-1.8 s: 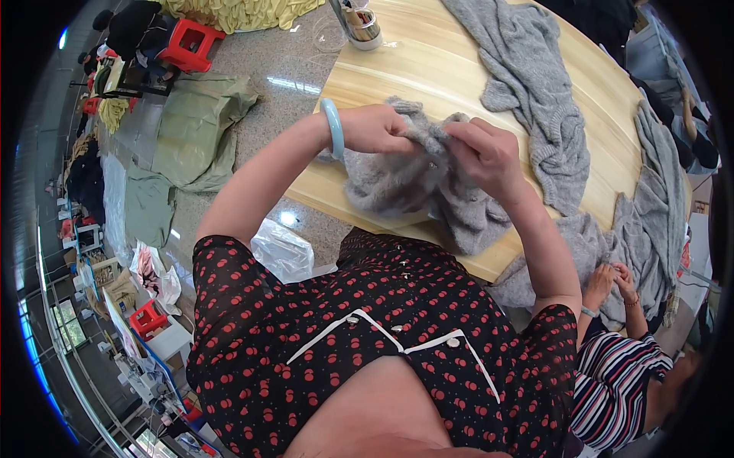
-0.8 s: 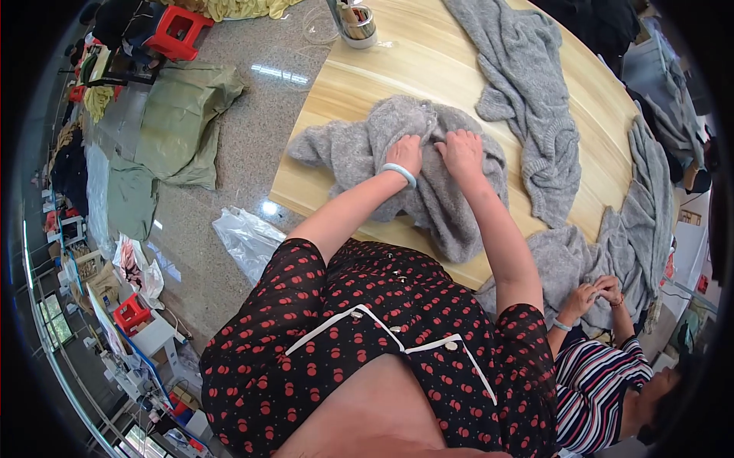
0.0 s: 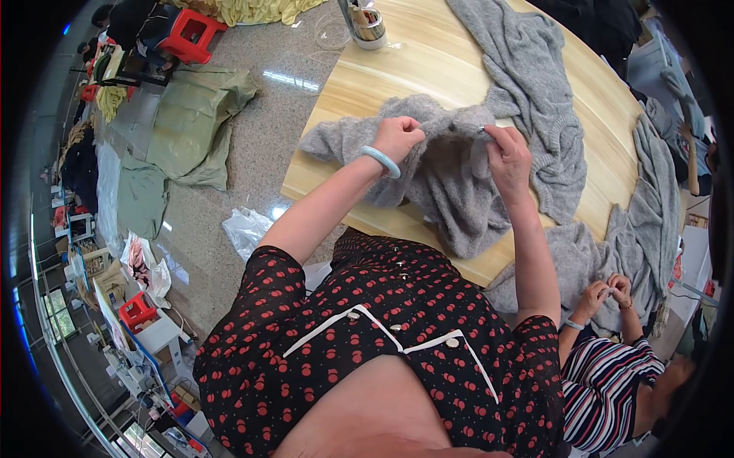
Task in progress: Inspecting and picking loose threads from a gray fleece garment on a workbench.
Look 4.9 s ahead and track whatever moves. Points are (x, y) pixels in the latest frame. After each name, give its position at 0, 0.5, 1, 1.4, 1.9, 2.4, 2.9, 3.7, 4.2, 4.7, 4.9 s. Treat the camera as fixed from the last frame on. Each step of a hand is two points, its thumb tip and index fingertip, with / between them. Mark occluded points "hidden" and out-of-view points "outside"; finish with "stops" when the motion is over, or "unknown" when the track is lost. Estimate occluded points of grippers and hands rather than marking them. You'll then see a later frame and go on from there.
left hand: (423, 134)/(422, 134) (432, 132)/(438, 130) (429, 140)/(429, 136) (421, 152)/(428, 143) (415, 154)/(426, 148) (425, 148)/(426, 141) (425, 140)/(433, 136) (430, 129)/(433, 137) (424, 142)/(423, 137) (402, 146)/(400, 148) (398, 160)/(398, 163)
right hand: (493, 141)/(489, 129) (459, 154)/(451, 140) (448, 149)/(444, 137) (439, 151)/(431, 128) (441, 154)/(432, 142) (439, 145)/(435, 134) (443, 150)/(439, 138) (447, 145)/(436, 133) (452, 140)/(443, 125) (464, 145)/(455, 127) (478, 146)/(471, 132)

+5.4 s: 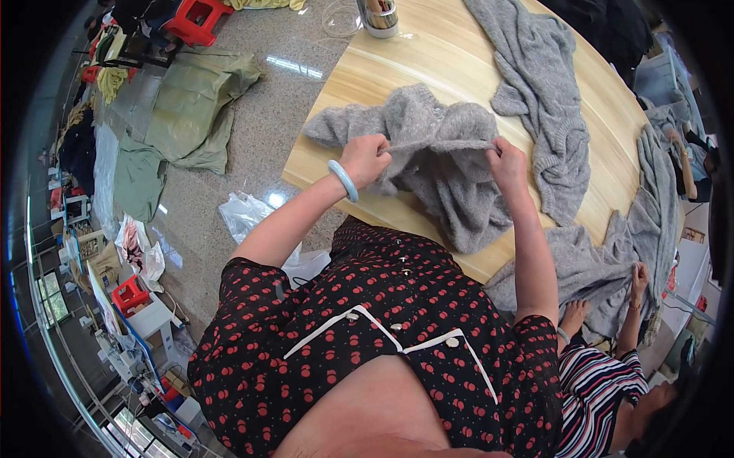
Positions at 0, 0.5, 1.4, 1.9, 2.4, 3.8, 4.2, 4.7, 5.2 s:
gray fleece cardigan: (436, 163) (436, 166) (426, 164) (428, 164) (427, 162) (419, 169) (439, 148) (510, 155) (492, 239)
left hand: (387, 154)/(385, 150) (442, 128)/(441, 128) (419, 150)/(420, 142) (412, 142)/(422, 133) (421, 134)/(421, 129) (386, 150)/(368, 127) (445, 149)/(454, 112) (533, 180)/(547, 183) (357, 151)/(359, 158)
right hand: (492, 149)/(492, 142) (484, 158)/(473, 136) (441, 151)/(432, 131) (441, 143)/(426, 129) (437, 137)/(432, 124) (422, 120)/(430, 113) (434, 164)/(465, 115) (489, 179)/(506, 144) (515, 237)/(513, 220)

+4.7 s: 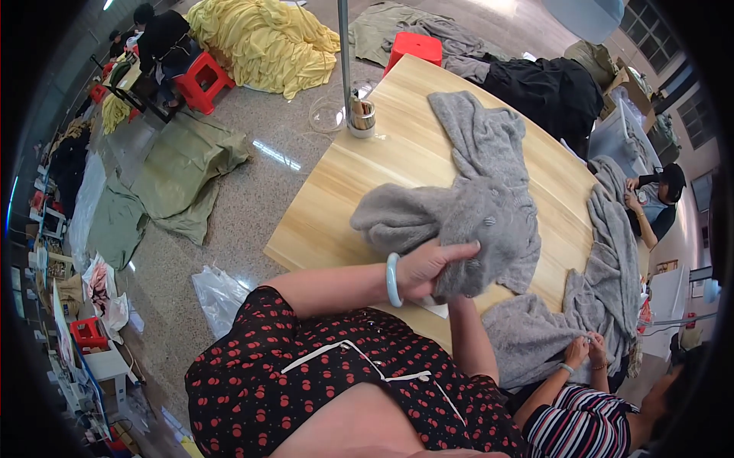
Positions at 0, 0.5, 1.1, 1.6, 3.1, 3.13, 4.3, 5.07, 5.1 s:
gray fleece cardigan: (456, 229) (450, 307) hidden hidden hidden hidden hidden hidden hidden
gray fleece cardigan: (491, 155) (491, 155) (491, 155) (479, 192) (480, 137) (483, 142) (413, 245) stops
left hand: (472, 240)/(486, 243) (332, 236)/(333, 243) (310, 232)/(311, 237) (358, 232)/(356, 235) (383, 62)/(381, 67) (388, 53)/(390, 59) (385, 224)/(381, 227) (391, 224)/(390, 221) (391, 223)/(390, 220)
right hand: (442, 252)/(457, 224) (470, 301)/(469, 290) (565, 111)/(567, 116) (428, 225)/(441, 223) (663, 184)/(657, 173) (659, 176)/(653, 166) (428, 243)/(433, 224) (400, 222)/(401, 215) (400, 222)/(401, 216)

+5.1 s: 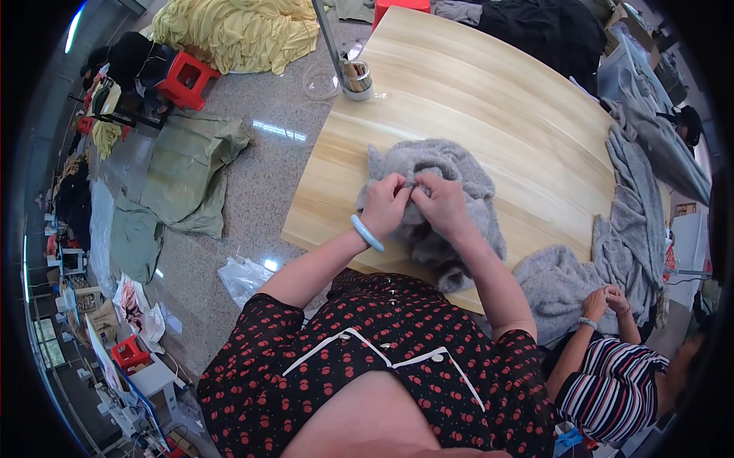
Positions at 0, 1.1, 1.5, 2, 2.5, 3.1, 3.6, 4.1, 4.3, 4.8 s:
left hand: (407, 190)/(406, 186) (377, 176)/(384, 171) (420, 165)/(427, 160) (424, 168)/(431, 166) (413, 186)/(414, 176) (404, 186)/(414, 178) (410, 180)/(415, 175) (413, 177)/(421, 172) (418, 173)/(423, 170) (404, 180)/(407, 169)
right hand: (417, 189)/(417, 181) (514, 193)/(518, 194) (477, 192)/(473, 178) (447, 183)/(440, 170) (433, 183)/(427, 170) (435, 183)/(423, 174) (428, 181)/(424, 172) (436, 183)/(428, 172) (441, 181)/(431, 173) (444, 168)/(442, 155)

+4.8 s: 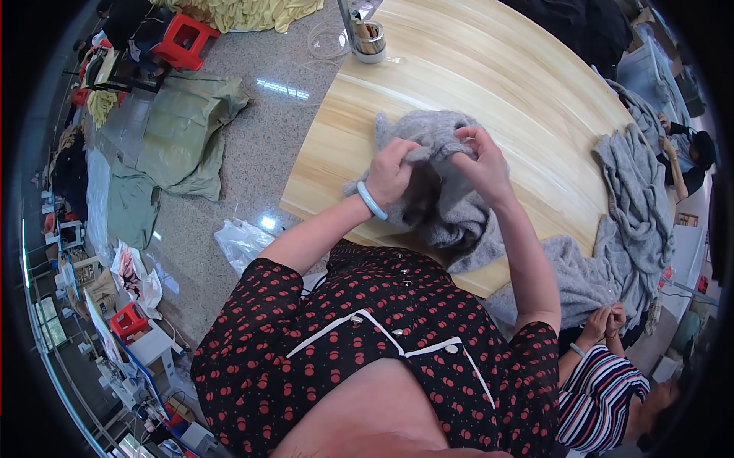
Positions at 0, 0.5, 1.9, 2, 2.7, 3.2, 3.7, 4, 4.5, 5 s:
left hand: (415, 159)/(420, 146) (427, 155)/(433, 151) (443, 168)/(443, 164) (446, 160)/(447, 156) (433, 171)/(434, 163) (424, 171)/(429, 162) (424, 164)/(428, 159) (429, 155)/(433, 154) (421, 154)/(426, 149) (432, 161)/(424, 161)
right hand: (462, 151)/(460, 135) (477, 134)/(471, 117) (485, 189)/(478, 172) (477, 189)/(469, 173) (452, 174)/(448, 160) (443, 167)/(436, 148) (447, 164)/(440, 152) (447, 159)/(441, 146) (451, 164)/(444, 151) (458, 163)/(450, 147)

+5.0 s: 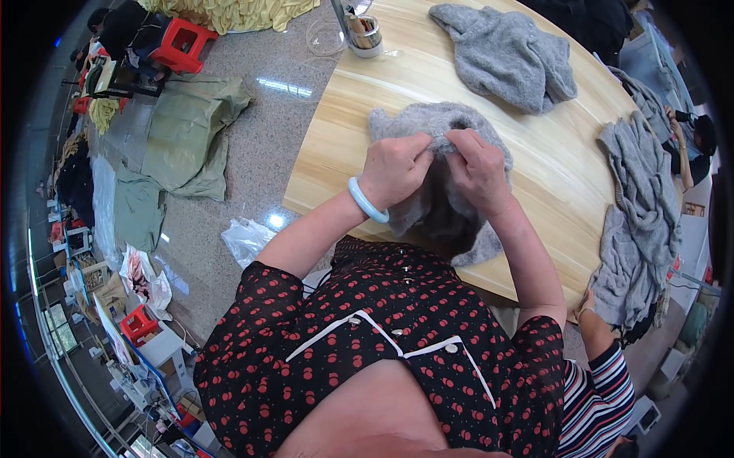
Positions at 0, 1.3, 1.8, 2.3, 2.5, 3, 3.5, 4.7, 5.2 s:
left hand: (431, 153)/(424, 153) (439, 138)/(442, 142) (395, 166)/(396, 162) (396, 178)/(395, 179) (405, 182)/(405, 182) (434, 181)/(432, 173) (407, 180)/(401, 177) (425, 168)/(423, 166) (412, 165)/(415, 161)
right hand: (458, 155)/(450, 139) (462, 153)/(453, 141) (480, 157)/(474, 143) (492, 172)/(492, 159) (496, 171)/(497, 158) (482, 176)/(484, 160) (497, 173)/(498, 159) (433, 169)/(434, 167) (473, 174)/(477, 164)

